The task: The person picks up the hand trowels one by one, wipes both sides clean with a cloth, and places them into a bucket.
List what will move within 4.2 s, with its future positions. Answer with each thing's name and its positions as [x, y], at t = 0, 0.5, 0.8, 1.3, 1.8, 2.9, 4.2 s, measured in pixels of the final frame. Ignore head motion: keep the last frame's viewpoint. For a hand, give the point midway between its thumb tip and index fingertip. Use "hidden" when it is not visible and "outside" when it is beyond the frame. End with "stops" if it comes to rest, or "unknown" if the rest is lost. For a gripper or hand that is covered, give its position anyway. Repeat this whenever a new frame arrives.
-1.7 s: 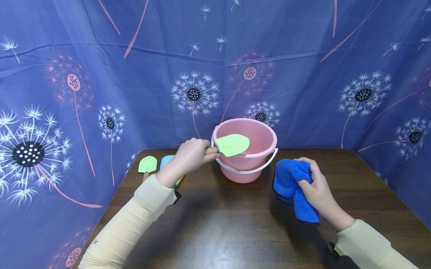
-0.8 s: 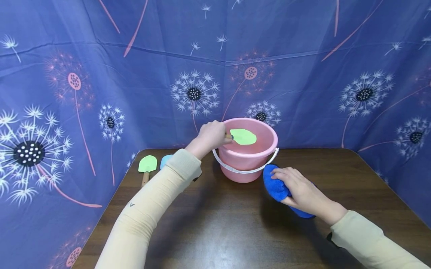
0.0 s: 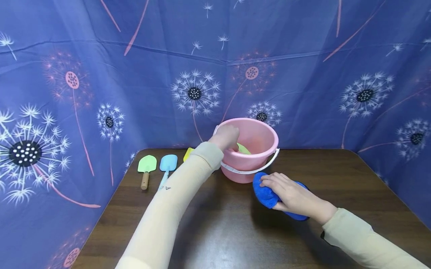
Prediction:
blue cloth with black edging: [272, 195] [267, 198] [267, 198] [266, 198] [267, 198] [269, 201] [271, 205]
left hand: [239, 146] [241, 151] [240, 149] [240, 151] [241, 153] [240, 148] [187, 174]
right hand: [269, 194] [263, 201] [263, 201] [262, 201] [263, 202] [265, 205] [268, 206]

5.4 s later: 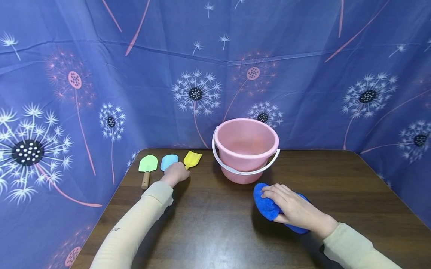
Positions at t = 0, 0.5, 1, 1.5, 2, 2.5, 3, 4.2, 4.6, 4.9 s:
blue cloth with black edging: [273, 205] [274, 206] [275, 206] [276, 206] [279, 204] [282, 200] [284, 196] [283, 187] [274, 189] [272, 190]
yellow plastic trowel: [188, 165] [185, 165] [179, 161] [177, 151] [189, 142] [209, 148] [221, 167] [235, 197] [239, 194] [239, 192]
left hand: [188, 174] [185, 174] [177, 169] [174, 162] [184, 154] [199, 161] [209, 179] [224, 204] [231, 201] [233, 199]
right hand: [270, 206] [271, 207] [272, 207] [273, 206] [275, 205] [279, 203] [282, 199] [273, 191] [261, 198] [258, 199]

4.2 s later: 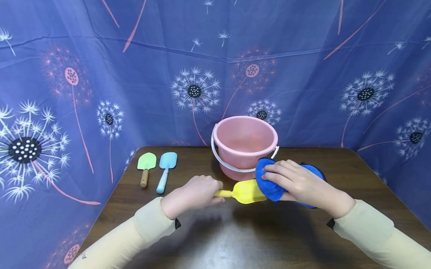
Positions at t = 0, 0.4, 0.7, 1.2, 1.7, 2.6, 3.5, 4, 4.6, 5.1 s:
blue cloth with black edging: [283, 184] [273, 186] [271, 187] [270, 188] [274, 189] [287, 193] [294, 189] [283, 184] [268, 185] [269, 187]
left hand: [223, 201] [231, 198] [233, 197] [233, 196] [231, 196] [221, 199] [215, 198] [222, 198] [228, 196] [229, 197]
right hand: [272, 188] [260, 195] [257, 197] [259, 198] [260, 200] [273, 203] [277, 192] [265, 189] [252, 195] [253, 196]

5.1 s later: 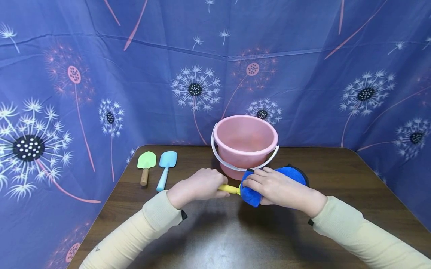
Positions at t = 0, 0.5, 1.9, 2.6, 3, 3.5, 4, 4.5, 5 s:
blue cloth with black edging: [269, 186] [276, 186] [291, 189] [293, 184] [284, 179] [271, 177] [265, 184] [268, 188] [273, 188]
yellow plastic trowel: [237, 191] [239, 190] [227, 185] [227, 187] [232, 188] [237, 187] [234, 187] [236, 191] [236, 191]
left hand: [229, 195] [228, 196] [212, 191] [214, 193] [219, 193] [226, 191] [228, 192] [228, 195] [226, 195]
right hand: [253, 195] [260, 195] [276, 193] [275, 186] [265, 183] [253, 186] [250, 195] [253, 198] [258, 198]

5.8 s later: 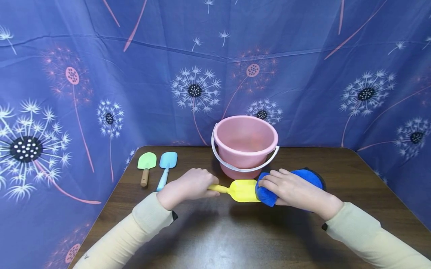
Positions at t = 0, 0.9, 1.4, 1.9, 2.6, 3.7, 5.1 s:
blue cloth with black edging: [285, 188] [287, 196] [285, 196] [275, 195] [260, 204] hidden [273, 201]
yellow plastic trowel: [232, 191] [230, 184] [230, 176] [235, 172] [244, 172] [248, 179] [238, 182]
left hand: [219, 195] [215, 191] [214, 184] [219, 180] [230, 180] [236, 186] [221, 191]
right hand: [269, 197] [277, 191] [281, 182] [282, 176] [272, 173] unknown

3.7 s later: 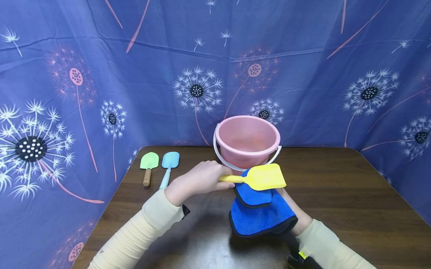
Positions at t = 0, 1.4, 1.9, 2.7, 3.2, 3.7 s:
blue cloth with black edging: hidden [275, 201] [280, 201] [291, 197] [294, 196] [279, 199]
yellow plastic trowel: [250, 179] [240, 182] [236, 183] [226, 185] [223, 181] [228, 175]
left hand: [237, 186] [222, 191] [219, 191] [210, 193] [207, 190] [212, 183]

